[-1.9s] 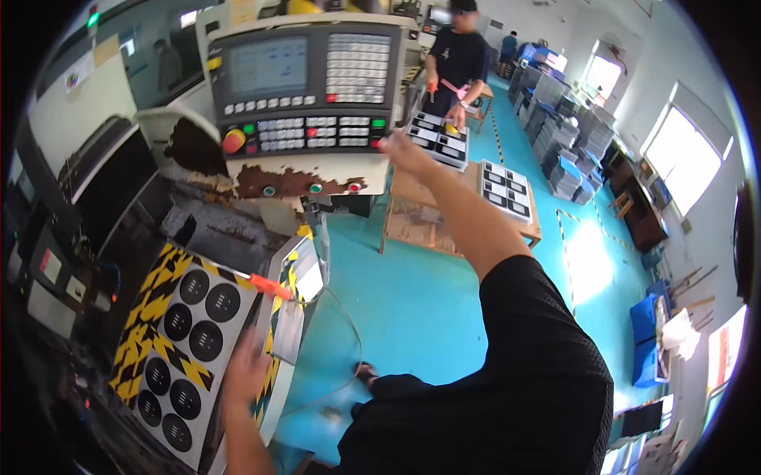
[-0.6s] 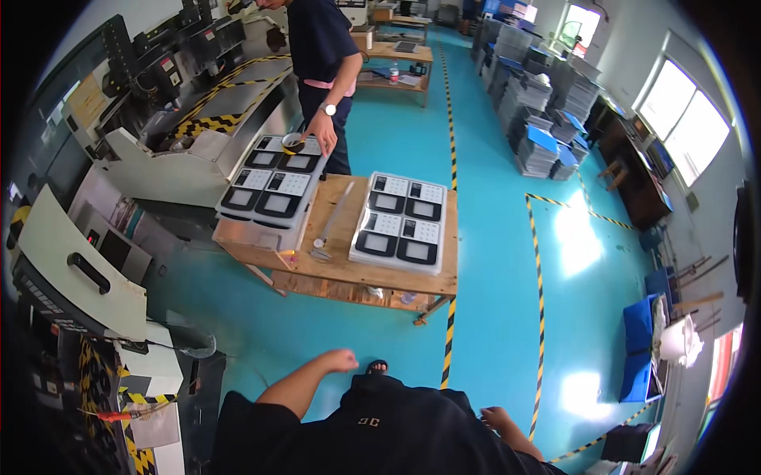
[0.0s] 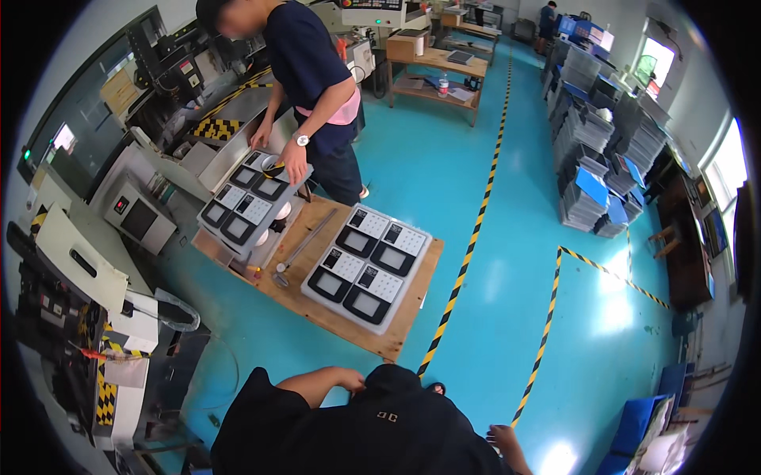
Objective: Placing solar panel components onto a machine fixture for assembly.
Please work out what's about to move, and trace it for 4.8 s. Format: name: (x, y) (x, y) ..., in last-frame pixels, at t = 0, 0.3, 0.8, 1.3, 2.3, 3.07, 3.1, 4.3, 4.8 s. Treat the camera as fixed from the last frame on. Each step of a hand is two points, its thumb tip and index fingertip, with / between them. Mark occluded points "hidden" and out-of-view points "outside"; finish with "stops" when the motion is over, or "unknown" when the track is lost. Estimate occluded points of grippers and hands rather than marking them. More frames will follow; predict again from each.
left hand: (365, 388)/(361, 387) (400, 348)/(395, 351) (410, 246)/(410, 244) (444, 233)/(444, 234) (402, 165)/(401, 168) (410, 144)/(411, 147) (410, 144)/(410, 148) (373, 118)/(374, 121) (433, 103)/(432, 108)
right hand: (490, 425)/(488, 428) (529, 341)/(527, 345) (544, 290)/(548, 288) (518, 180)/(521, 181) (476, 131)/(478, 132) (442, 96)/(443, 96) (442, 95)/(442, 96) (440, 103)/(444, 105) (499, 130)/(505, 135)

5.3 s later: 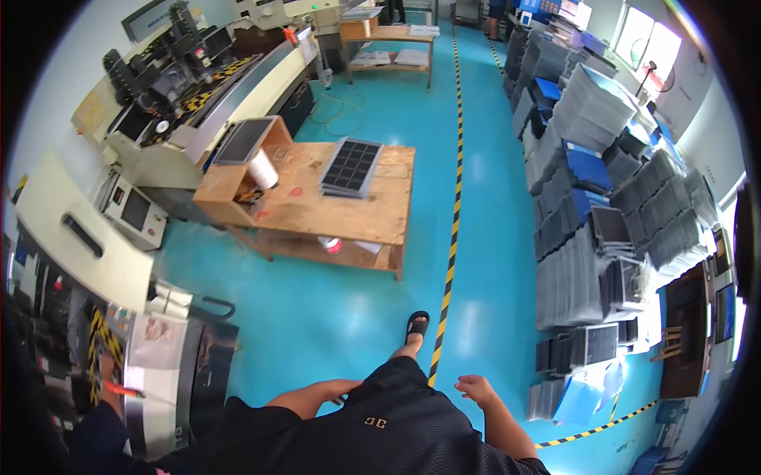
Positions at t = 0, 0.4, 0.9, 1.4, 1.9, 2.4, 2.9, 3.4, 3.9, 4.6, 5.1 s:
orange air blow gun: (291, 36) (291, 36) (291, 36) (291, 36) (291, 36) (291, 36) (291, 36) (265, 41) (260, 54) (254, 62) (252, 56)
left hand: (364, 380)/(363, 387) (401, 258)/(399, 267) (423, 218)/(425, 223) (419, 146)/(421, 148) (394, 124)/(396, 125) (382, 113)/(383, 115) (306, 109)/(306, 112) (272, 108)/(269, 112) (274, 135)/(274, 140) (271, 110)/(268, 112) (268, 122)/(271, 123)
right hand: (456, 385)/(459, 380) (522, 338)/(520, 344) (529, 242)/(530, 245) (505, 10)/outside (466, 104)/(469, 106) (403, 59)/(405, 59) (308, 39)/(307, 35) (270, 41)/(268, 43) (265, 49)/(261, 49) (258, 58)/(262, 61) (259, 52)/(258, 54)

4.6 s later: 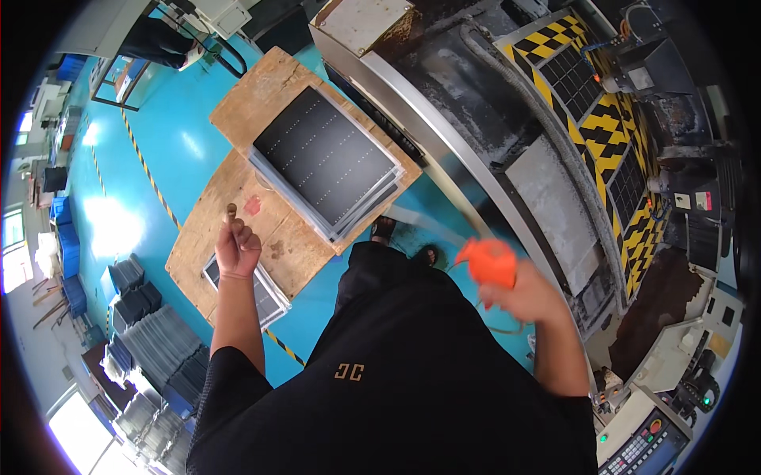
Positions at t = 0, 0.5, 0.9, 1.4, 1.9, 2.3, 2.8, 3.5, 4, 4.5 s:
orange air blow gun: (489, 261) (539, 272) (513, 314) (555, 292) (544, 223) (601, 181) (620, 181) (642, 125) (635, 125) (601, 96)
black gridded panel sheet: (323, 158) (302, 153) (303, 150) (305, 143) (340, 143) (224, 93) (370, 99) (381, 95) (402, 98) (402, 98)
black gridded panel sheet: hidden hidden hidden hidden (390, 127) (398, 120) (408, 112) (414, 110) (422, 107) (422, 107)
left hand: (226, 218)/(231, 210) (282, 201)/(285, 205) (363, 176)/(366, 146) (373, 194)/(396, 158) (312, 181)/(314, 169) (257, 143)/(263, 137) (338, 135)/(338, 133) (350, 169)/(360, 173) (357, 231)/(359, 232) unknown
right hand: (483, 282)/(484, 283) (519, 298)/(528, 290) (498, 335)/(519, 333) (531, 320)/(546, 317) (534, 265)/(553, 253) (581, 234)/(571, 227) (593, 235)/(596, 236) (632, 157)/(642, 162) (603, 139)/(604, 140) (591, 109)/(597, 116)

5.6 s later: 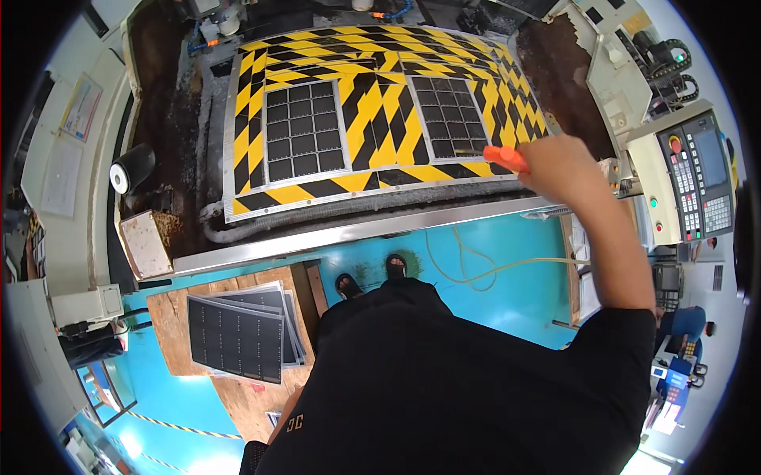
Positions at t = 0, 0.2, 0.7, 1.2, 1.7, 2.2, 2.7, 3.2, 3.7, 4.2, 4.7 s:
orange air blow gun: (505, 158) (511, 172) (513, 166) (493, 125) (502, 176) (431, 195) (367, 174) (502, 145) (577, 198) stops
right hand: (532, 175)/(539, 163) (527, 191)/(533, 182) (506, 184)/(519, 181) (484, 146)/(494, 143) (507, 185)/(522, 181) (452, 196)/(462, 188) (380, 171)/(395, 164) (499, 158)/(510, 163) (516, 132)/(518, 132) (478, 136)/(485, 146) (485, 138)/(489, 145)

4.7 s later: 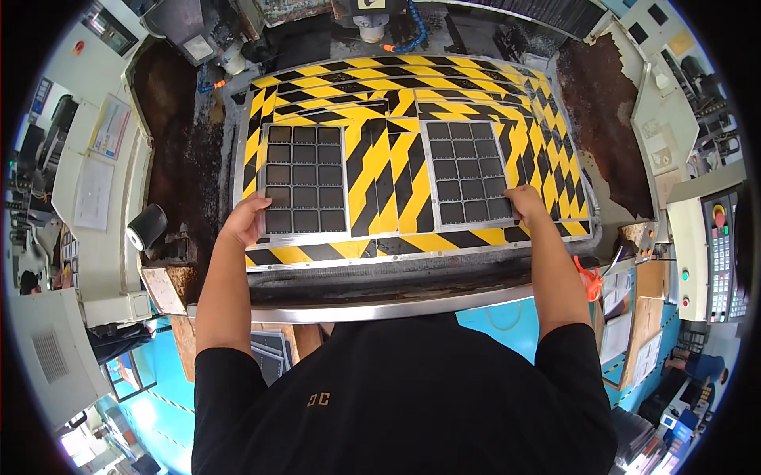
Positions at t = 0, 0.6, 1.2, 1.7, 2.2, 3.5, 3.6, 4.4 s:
orange air blow gun: (589, 281) (589, 281) (591, 279) (592, 277) (318, 472) (340, 168) (331, 170) (366, 284)
black gridded panel sheet: (268, 361) (268, 361) (268, 361) (268, 361) (232, 411) (136, 470) (129, 459) (96, 362)
black panel sheet with cut grid: (304, 179) (329, 210) (279, 466) (306, 447) hidden hidden hidden hidden
black panel sheet with cut grid: (468, 172) (347, 200) (276, 460) (305, 449) (283, 457) hidden hidden hidden
left hand: (271, 197)/(276, 189) (308, 243)/(310, 207) outside/(284, 467) (319, 452)/(310, 450) (255, 384)/(258, 381) (163, 416)/(164, 419) (160, 414)/(161, 417) (109, 351)/(114, 358)
right hand: (504, 192)/(509, 199) (411, 209)/(406, 197) (488, 299)/(482, 292) (584, 239)/(585, 227) (356, 446)/(366, 424) (352, 182)/(373, 175) (344, 182)/(365, 174) (401, 301)/(416, 289)

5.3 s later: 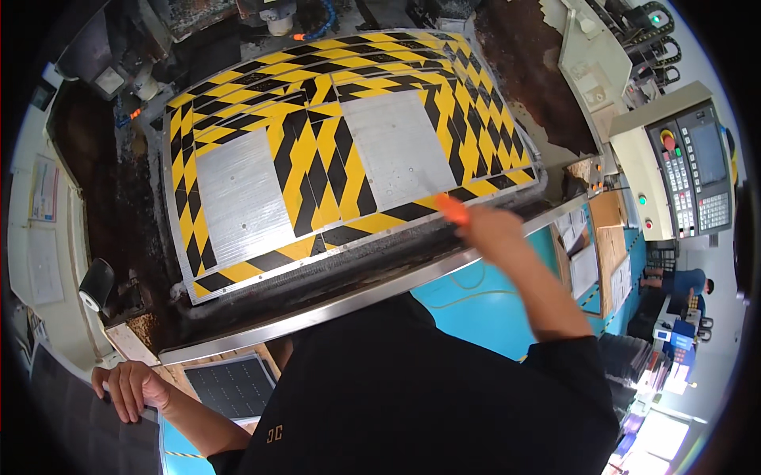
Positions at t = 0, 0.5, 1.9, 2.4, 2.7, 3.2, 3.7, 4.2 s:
orange air blow gun: (452, 210) (453, 198) (541, 229) stops
black gridded panel sheet: (101, 427) (105, 438) (284, 195) (253, 217) (249, 190) (265, 184) (263, 192) (265, 192)
black gridded panel sheet: hidden hidden (363, 159) (394, 144) (400, 145) stops
left hand: (96, 385)/(104, 392) (101, 394)/(108, 402) (247, 234)/(243, 205) (210, 243)/(211, 218) (201, 218)/(205, 192) (207, 223)/(208, 210) (217, 249)/(214, 214) (216, 256)/(218, 215)
right hand: (461, 234)/(474, 219) (464, 210)/(476, 204) (388, 166)/(387, 160) (399, 145)/(411, 135) (282, 203)/(292, 194) (296, 200)/(301, 188) (287, 206)/(291, 199) (286, 207)/(291, 199)

